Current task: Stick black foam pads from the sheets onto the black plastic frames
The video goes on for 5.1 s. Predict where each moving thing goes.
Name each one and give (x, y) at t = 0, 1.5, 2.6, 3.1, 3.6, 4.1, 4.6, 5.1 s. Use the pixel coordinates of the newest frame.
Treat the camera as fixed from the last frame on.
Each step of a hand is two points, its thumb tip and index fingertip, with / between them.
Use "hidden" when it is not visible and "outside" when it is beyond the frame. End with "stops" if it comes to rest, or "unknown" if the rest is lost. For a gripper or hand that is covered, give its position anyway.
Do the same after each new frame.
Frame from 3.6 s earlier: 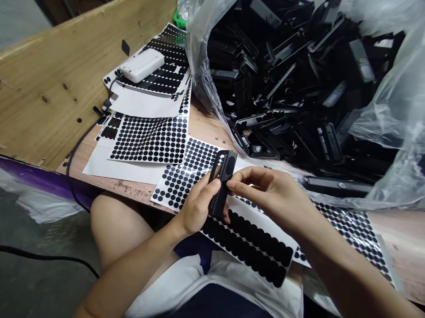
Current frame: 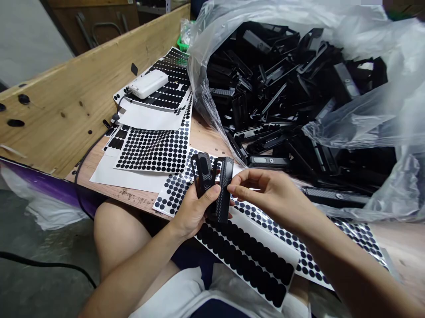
black plastic frame: (205, 178) (193, 173) (192, 173) (200, 175) (204, 176) stops
black plastic frame: (222, 189) (208, 183) (208, 182) (216, 190) (218, 194) stops
oval black foam pad: hidden (242, 185) (233, 193) (245, 179) (229, 172) stops
left hand: (221, 183)/(221, 180) (201, 173)/(219, 180) (203, 172)/(218, 175) (210, 179)/(222, 178) (214, 182)/(225, 181) stops
right hand: (222, 189)/(231, 194) (245, 181)/(248, 185) (234, 187)/(242, 191) (248, 171)/(247, 175) (233, 172)/(236, 176) (231, 173)/(235, 175) (234, 170)/(235, 173) (229, 172)/(233, 174)

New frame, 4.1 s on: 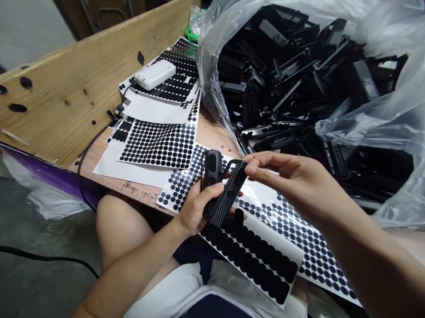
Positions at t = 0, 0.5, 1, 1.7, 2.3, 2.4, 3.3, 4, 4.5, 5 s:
black plastic frame: (212, 172) (212, 173) (212, 173) (212, 173) (214, 174) (214, 173) (207, 168) stops
black plastic frame: (226, 193) (226, 193) (226, 193) (226, 194) (226, 196) (222, 198) (224, 189) (222, 182) (223, 179) (220, 164)
black plastic frame: (281, 160) (281, 160) (281, 160) (281, 160) (281, 160) (281, 160) (281, 160) (262, 170) (241, 195) (222, 189)
oval black foam pad: (239, 171) (240, 172) (239, 171) (238, 173) (240, 174) (235, 179) hidden hidden hidden hidden
left hand: (224, 181)/(232, 177) (225, 180)/(233, 180) (224, 181)/(236, 178) (224, 181)/(233, 178) (226, 182)/(233, 183) (231, 187)/(233, 182) (234, 187)/(229, 178) (222, 172)/(228, 174) (225, 175)/(226, 172) (223, 175)/(225, 178)
right hand: (243, 170)/(245, 173) (247, 167)/(246, 171) (241, 169)/(243, 172) (243, 169)/(243, 170) (234, 173)/(224, 165) (235, 167)/(224, 162) (275, 184)/(274, 187) (258, 166)/(270, 137) (255, 175)/(263, 149) (292, 163)/(283, 168)

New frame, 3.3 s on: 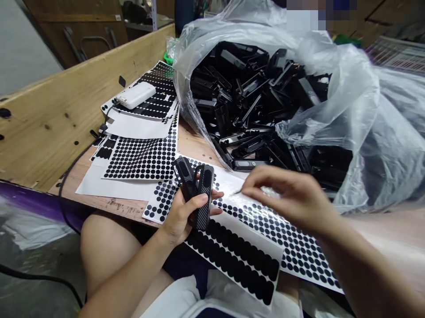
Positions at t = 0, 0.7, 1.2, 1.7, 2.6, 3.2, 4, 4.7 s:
black plastic frame: (203, 197) (200, 190) (201, 188) (197, 175) (203, 177) stops
black plastic frame: (249, 164) (240, 175) (219, 201) (202, 197) (209, 203) stops
oval black foam pad: hidden hidden hidden (246, 178) (215, 181) stops
left hand: (210, 194)/(208, 185) (198, 181)/(207, 182) (201, 184)/(205, 181) (199, 184)/(205, 186) (204, 191)/(206, 192) stops
right hand: (241, 187)/(241, 190) (235, 172)/(242, 146) (223, 181)/(232, 157) (249, 169)/(248, 173) (219, 175)/(220, 181) (219, 176)/(219, 180) (218, 177)/(221, 180) (218, 181)/(221, 180)

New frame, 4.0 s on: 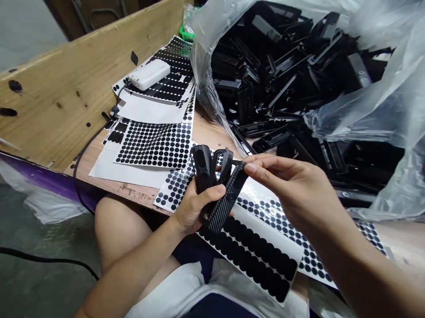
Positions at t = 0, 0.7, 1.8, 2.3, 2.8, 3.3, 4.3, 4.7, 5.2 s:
black plastic frame: (204, 169) (203, 168) (200, 167) (196, 167) (196, 167) (197, 167) (372, 243) outside hidden
black plastic frame: (222, 168) (222, 167) (218, 163) (212, 164) (211, 163) (211, 165) (378, 255) outside hidden
black plastic frame: (226, 196) (226, 196) (225, 190) (224, 186) (224, 186) (225, 185) outside outside hidden
sheet of oval black foam pads: (252, 252) (252, 252) (252, 252) (252, 252) (252, 252) (252, 252) (252, 252) (254, 231) (299, 245)
round black foam pad: hidden hidden hidden (244, 183) (230, 183) (229, 182) hidden hidden hidden
left hand: (228, 183)/(222, 171) (227, 184)/(222, 182) (223, 176)/(225, 182) (223, 175)/(223, 173) (225, 178)/(219, 167) (225, 179)/(217, 167) (262, 206)/(238, 162) (254, 220)/(251, 193) (274, 239)/(293, 223)
right hand: (243, 168)/(244, 172) (242, 172)/(245, 170) (235, 176)/(235, 180) (243, 179)/(246, 188) (230, 183)/(233, 185) (224, 184)/(232, 187) (421, 281)/(345, 216) outside (304, 259)/(294, 239)

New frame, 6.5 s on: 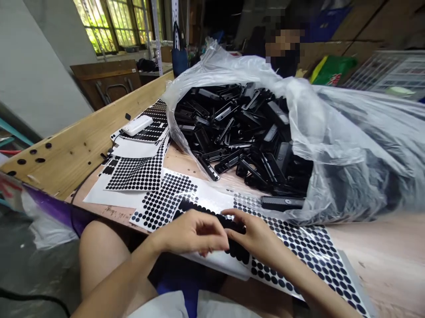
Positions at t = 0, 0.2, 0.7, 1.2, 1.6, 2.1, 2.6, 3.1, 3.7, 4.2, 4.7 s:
black plastic frame: hidden hidden (249, 168) (202, 197) (201, 210) (208, 207) (198, 204) (197, 210) (199, 213) (196, 207) (195, 207)
black plastic frame: hidden hidden (257, 171) (214, 192) (242, 183) (232, 180) hidden hidden hidden hidden hidden
sheet of oval black foam pads: (212, 237) (211, 232) (198, 227) stops
round black foam pad: hidden hidden hidden hidden hidden hidden hidden hidden hidden (254, 197) (208, 204)
left hand: (228, 243)/(223, 248) (228, 233)/(224, 236) (215, 208)/(224, 210) (202, 194)/(212, 197) (202, 197)/(206, 211) (206, 199)/(208, 209) (196, 189)/(196, 206) (198, 197)/(210, 204) (201, 199)/(209, 208) (195, 197)/(208, 205) (193, 196)/(205, 210)
right hand: (224, 231)/(220, 216) (228, 216)/(228, 203) (253, 166)/(251, 177) (219, 192)/(223, 202) (237, 179)/(246, 164) (218, 200)/(220, 210) (241, 170)/(237, 175) (250, 190)/(250, 194) (253, 197)/(253, 199) (254, 197)/(255, 201) (206, 200)/(216, 209)

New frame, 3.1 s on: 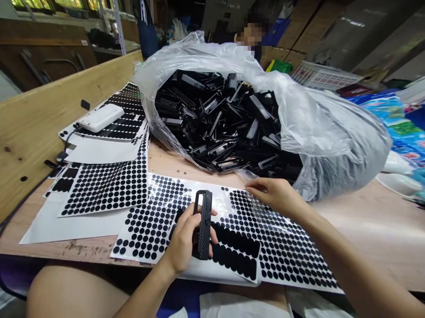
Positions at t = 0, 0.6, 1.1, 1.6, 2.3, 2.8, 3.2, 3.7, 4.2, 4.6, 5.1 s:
black plastic frame: (203, 224) (206, 228) (201, 222) (200, 221) (201, 222) (201, 221) (199, 220) (205, 222) (216, 235) (220, 223) (216, 224)
round black foam pad: hidden hidden (247, 193) (218, 218) (205, 218) (203, 217) (202, 216) hidden hidden hidden hidden
oval black foam pad: hidden hidden hidden hidden hidden hidden hidden hidden hidden (233, 236) (252, 220)
left hand: (202, 208)/(214, 213) (207, 211)/(215, 219) (200, 210)/(213, 215) (196, 209)/(211, 222) (196, 210)/(207, 222) (195, 210)/(207, 221) (195, 210)/(206, 224) (214, 216)/(216, 221) (231, 237)/(229, 234) (229, 216)/(230, 225) (219, 212)/(225, 222)
right hand: (246, 188)/(245, 191) (248, 194)/(246, 196) (246, 193)/(248, 197) (219, 215)/(226, 220) (200, 221)/(209, 222) (201, 220)/(209, 222) (198, 221)/(209, 221) (231, 207)/(232, 200) (257, 252)/(245, 236) (232, 237)/(231, 230) (252, 215)/(255, 219)

